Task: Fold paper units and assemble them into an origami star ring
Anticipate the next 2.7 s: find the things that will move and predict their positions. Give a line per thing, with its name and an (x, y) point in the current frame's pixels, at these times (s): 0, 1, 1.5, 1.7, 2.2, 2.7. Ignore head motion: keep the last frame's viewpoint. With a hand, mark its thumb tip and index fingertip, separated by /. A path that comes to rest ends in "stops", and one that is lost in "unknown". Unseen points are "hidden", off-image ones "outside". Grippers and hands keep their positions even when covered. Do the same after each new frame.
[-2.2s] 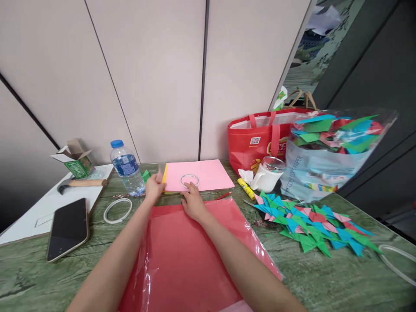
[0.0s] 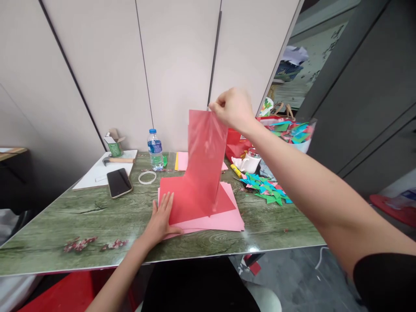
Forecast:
clear plastic sleeve: (208, 160) (204, 187) (203, 196) (205, 199) (207, 199) (211, 191)
stack of red paper: (192, 198) (191, 194) (196, 194) (198, 197) (198, 197) (200, 193)
left hand: (183, 230)/(173, 194) (203, 204)/(205, 198) unknown

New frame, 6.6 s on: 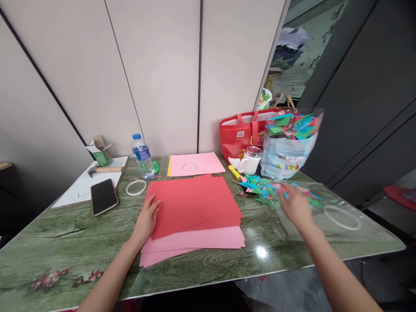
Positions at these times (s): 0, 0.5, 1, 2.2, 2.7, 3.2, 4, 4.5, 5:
stack of red paper: (194, 205) (191, 205) (191, 207) (187, 192) (190, 184) (195, 195) (192, 198) (189, 220) (189, 218)
stack of pink paper: (195, 240) (195, 240) (195, 240) (195, 240) (195, 240) (195, 240) (195, 240) (195, 240) (187, 221)
left hand: (158, 208)/(163, 202) (152, 202)/(150, 196) unknown
right hand: (277, 192)/(278, 186) (224, 194)/(229, 195) (225, 188)/(227, 187) (228, 184)/(227, 177) (232, 184)/(239, 174) (234, 200)/(237, 192) (229, 205)/(230, 200) (229, 228)/(230, 218) (220, 215)/(228, 209)

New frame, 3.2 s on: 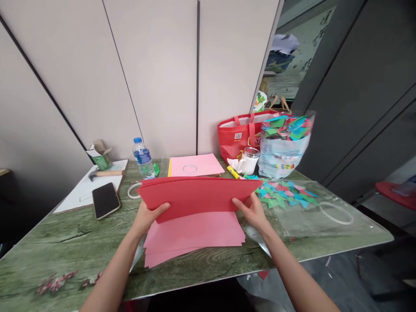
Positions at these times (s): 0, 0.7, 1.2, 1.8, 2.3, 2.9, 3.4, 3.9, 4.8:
stack of red paper: (197, 196) (194, 198) (191, 220) (191, 218) (188, 201) (192, 191) (190, 196) (190, 202) (190, 204)
stack of pink paper: (194, 232) (194, 232) (194, 232) (191, 219) (187, 195) (191, 175) (188, 182) stops
left hand: (168, 205)/(165, 198) (169, 211)/(165, 207) (160, 226)/(151, 218) (166, 216)/(162, 215) (158, 208)/(153, 205) (157, 199)/(153, 197) (163, 208)/(158, 202) (161, 215)/(155, 205) (148, 206)/(144, 190)
right hand: (234, 199)/(236, 191) (230, 205)/(230, 200) (230, 227)/(230, 217) (221, 214)/(228, 208) (225, 204)/(226, 199) (228, 197)/(230, 196) (224, 200)/(228, 195) (223, 205)/(223, 199) (235, 192)/(229, 174)

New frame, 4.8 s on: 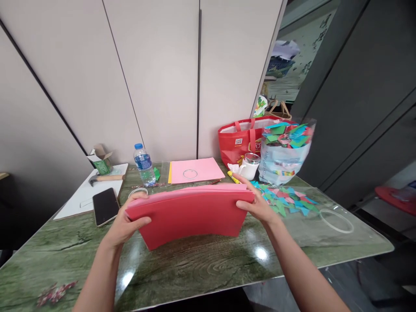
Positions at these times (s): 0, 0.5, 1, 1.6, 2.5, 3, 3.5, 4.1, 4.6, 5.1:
stack of red paper: (192, 216) (192, 215) (193, 214) (192, 222) (200, 226) stops
stack of pink paper: (192, 208) (192, 208) hidden hidden (180, 262) hidden hidden hidden (176, 266) (176, 266)
right hand: (237, 203)/(231, 184) (241, 202)/(237, 194) (239, 197)/(241, 194) (226, 221)/(224, 216) (233, 233)/(232, 214) (202, 207)/(199, 196) (192, 205)/(193, 197) (199, 199)/(200, 199) (198, 201)/(198, 197) (198, 201)/(197, 197)

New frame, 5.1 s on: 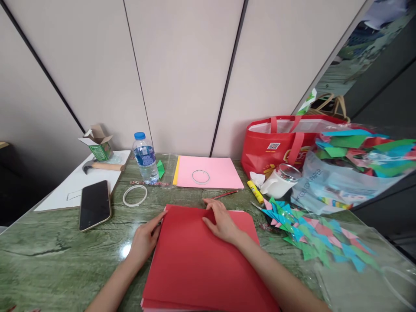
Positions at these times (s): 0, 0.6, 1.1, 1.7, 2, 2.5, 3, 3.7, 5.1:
left hand: (160, 225)/(167, 211) (161, 223)/(165, 210) (163, 222)/(164, 213) (162, 222)/(166, 212) (161, 221)/(165, 212) (164, 221)/(167, 211) (165, 223)/(172, 217) (168, 230)/(169, 214) (174, 242)/(172, 212)
right hand: (207, 218)/(207, 213) (210, 219)/(213, 218) (212, 218)/(214, 214) (206, 218)/(206, 209) (205, 218)/(206, 211) (210, 217)/(211, 213) (211, 214)/(204, 207) (213, 217)/(212, 215) (217, 222)/(220, 223)

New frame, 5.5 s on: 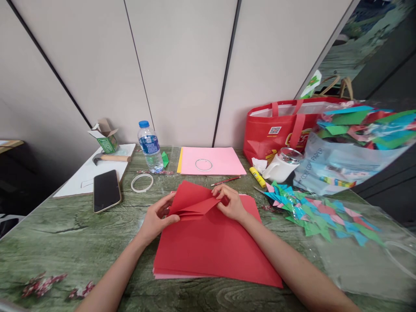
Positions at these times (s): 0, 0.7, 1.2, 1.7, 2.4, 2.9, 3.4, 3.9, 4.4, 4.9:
stack of red paper: (211, 237) (211, 235) (210, 235) (185, 214) (194, 229) stops
thin batch of red sheets: hidden hidden hidden (245, 286) (227, 261) stops
left hand: (179, 216)/(177, 193) (168, 198)/(168, 186) (182, 214)/(178, 191) (152, 196)/(152, 181) (177, 222)/(180, 215) (169, 225)/(187, 212) (171, 226)/(182, 215) (170, 225)/(182, 212) (173, 225)/(184, 220) (179, 222)/(180, 191)
right hand: (220, 202)/(222, 202) (209, 202)/(213, 193) (209, 199)/(212, 191) (242, 223)/(239, 214) (210, 208)/(215, 209) stops

